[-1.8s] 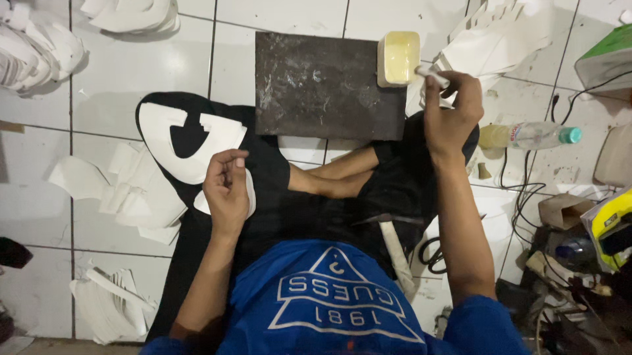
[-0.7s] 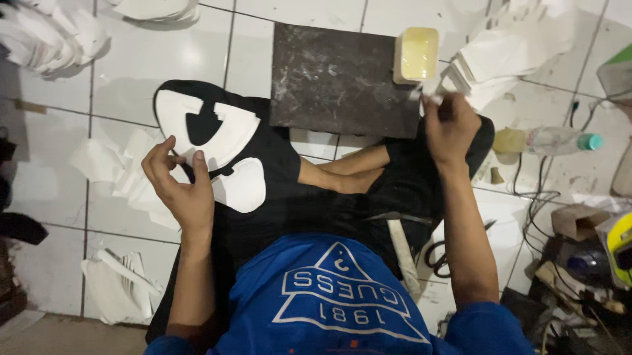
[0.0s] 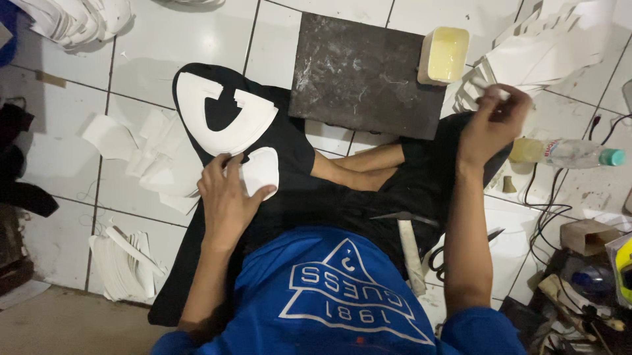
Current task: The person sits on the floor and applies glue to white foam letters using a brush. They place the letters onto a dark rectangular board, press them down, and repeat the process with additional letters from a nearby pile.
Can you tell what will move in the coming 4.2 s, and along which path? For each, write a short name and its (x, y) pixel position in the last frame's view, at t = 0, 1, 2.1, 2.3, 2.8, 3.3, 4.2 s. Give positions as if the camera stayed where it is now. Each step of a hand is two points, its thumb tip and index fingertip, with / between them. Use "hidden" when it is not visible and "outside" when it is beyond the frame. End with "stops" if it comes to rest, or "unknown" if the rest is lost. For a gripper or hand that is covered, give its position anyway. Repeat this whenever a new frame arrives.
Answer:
small white glue brush: (497, 93) (472, 102) (478, 85) (460, 93) (442, 58) (355, 36) (352, 35)
white U-shaped foam letter: (217, 142) (216, 136) (352, 96) (354, 97) (348, 100) stops
left hand: (272, 186)/(239, 155) (186, 109)/(173, 112) (336, 91)/(315, 65) (351, 107)/(343, 73) (324, 78)/(327, 44) (322, 82)/(324, 46) (322, 83)/(324, 46)
right hand: (486, 90)/(493, 92) (486, 102)/(484, 102) (489, 87)/(493, 85) (471, 88)/(470, 91) (448, 60)/(452, 56) (360, 35)/(359, 28) (355, 32)/(355, 32)

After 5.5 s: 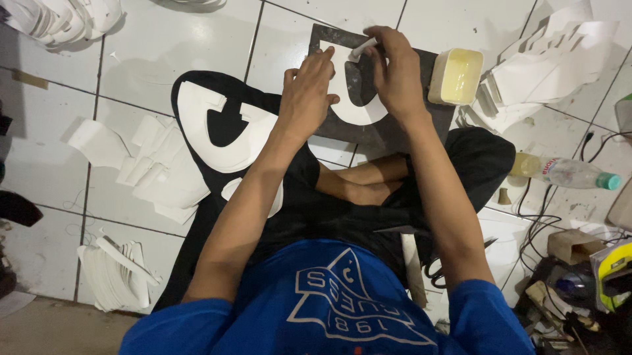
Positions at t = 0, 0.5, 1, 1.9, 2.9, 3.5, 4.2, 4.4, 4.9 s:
small white glue brush: (362, 48) (363, 56) (346, 56) (343, 58) (462, 70) (472, 101) (455, 118) (430, 83) (359, 49)
left hand: (331, 94)/(332, 74) (328, 96)/(331, 80) (334, 96)/(333, 57) (334, 98)/(332, 53) (334, 98)/(336, 81) (356, 110)/(335, 77) (356, 113)/(336, 78) (356, 112)/(334, 79) (354, 114)/(334, 83)
right hand: (374, 48)/(368, 31) (369, 55)/(364, 50) (353, 58)/(344, 49) (353, 59)/(344, 50) (465, 70)/(464, 66) (474, 104)/(478, 97) (464, 121)/(467, 113) (434, 85)/(437, 79) (364, 48)/(364, 46)

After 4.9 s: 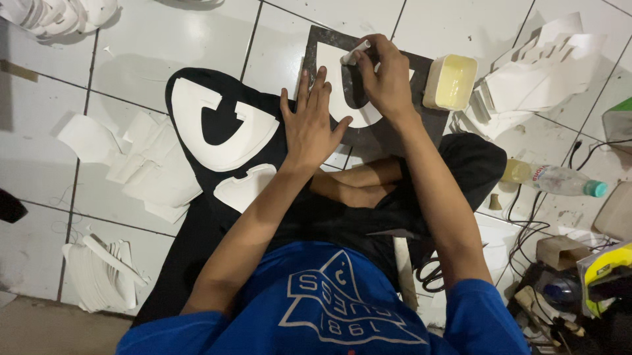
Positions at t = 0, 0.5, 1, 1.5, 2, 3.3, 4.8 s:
small white glue brush: (355, 52) (346, 75) (345, 91) (351, 105) (366, 110) (476, 86) (383, 66)
right hand: (360, 52)/(360, 50) (354, 75)/(346, 69) (355, 92)/(345, 90) (359, 109)/(349, 101) (376, 117)/(362, 106) (474, 88)/(473, 85) (390, 64)/(391, 65)

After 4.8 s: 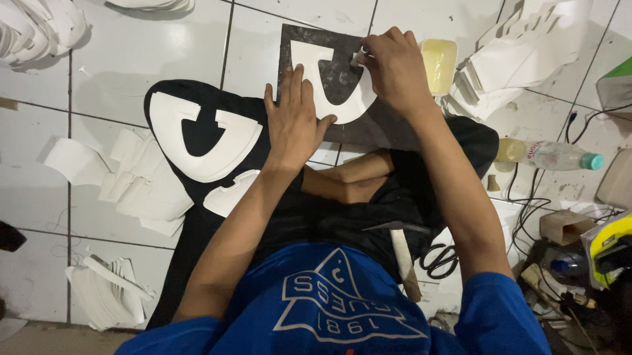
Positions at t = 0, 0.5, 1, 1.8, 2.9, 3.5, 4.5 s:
small white glue brush: (358, 58) (359, 59) (368, 71) (357, 98) (435, 62) (462, 64) (383, 63)
right hand: (365, 55)/(366, 55) (367, 59)/(366, 50) (375, 73)/(373, 65) (364, 102)/(358, 93) (436, 63)/(439, 55) (459, 69)/(458, 64) (391, 66)/(384, 61)

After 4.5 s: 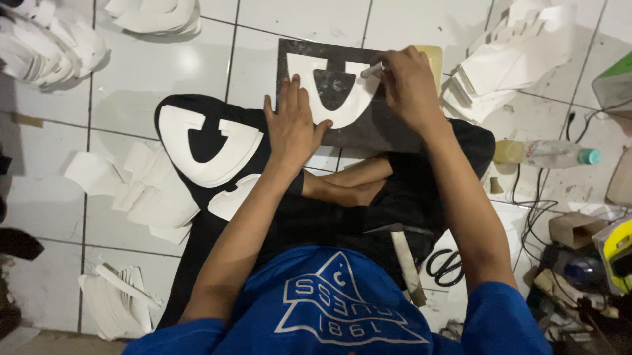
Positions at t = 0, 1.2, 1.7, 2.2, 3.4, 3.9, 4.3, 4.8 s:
small white glue brush: (372, 70) (331, 109) (350, 103) (353, 95) (341, 64) (381, 33) (379, 36) (364, 39)
right hand: (380, 72)/(373, 67) (336, 110)/(333, 106) (356, 105)/(352, 97) (359, 95)/(357, 87) (350, 62)/(347, 57) (388, 33)/(388, 27) (386, 32)/(382, 29) (367, 25)/(371, 30)

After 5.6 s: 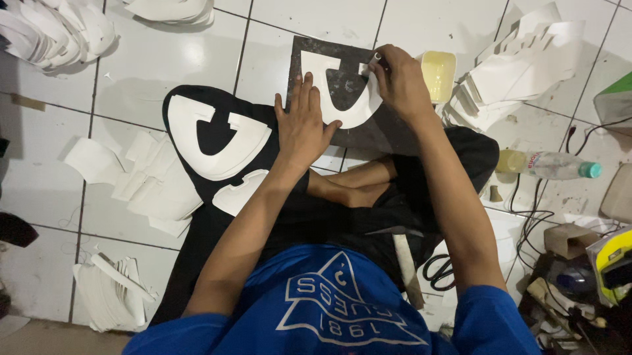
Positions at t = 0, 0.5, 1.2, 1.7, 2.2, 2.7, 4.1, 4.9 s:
small white glue brush: (370, 64) (372, 84) (342, 111) (422, 91) (440, 158) (442, 163) (469, 157) (487, 144)
white U-shaped foam letter: (346, 119) (346, 119) (346, 119) (346, 119) (354, 116) (357, 116) hidden outside
left hand: (339, 122)/(316, 89) (338, 123)/(316, 89) (339, 124)/(317, 91) (339, 123)/(317, 92) (341, 128)/(340, 128) (343, 129)/(342, 130) outside outside
right hand: (376, 65)/(375, 61) (375, 84)/(374, 82) (345, 111)/(346, 101) (422, 95)/(428, 87) (442, 158)/(449, 155) (444, 164)/(449, 162) (473, 159)/(476, 156) (494, 147)/(495, 146)

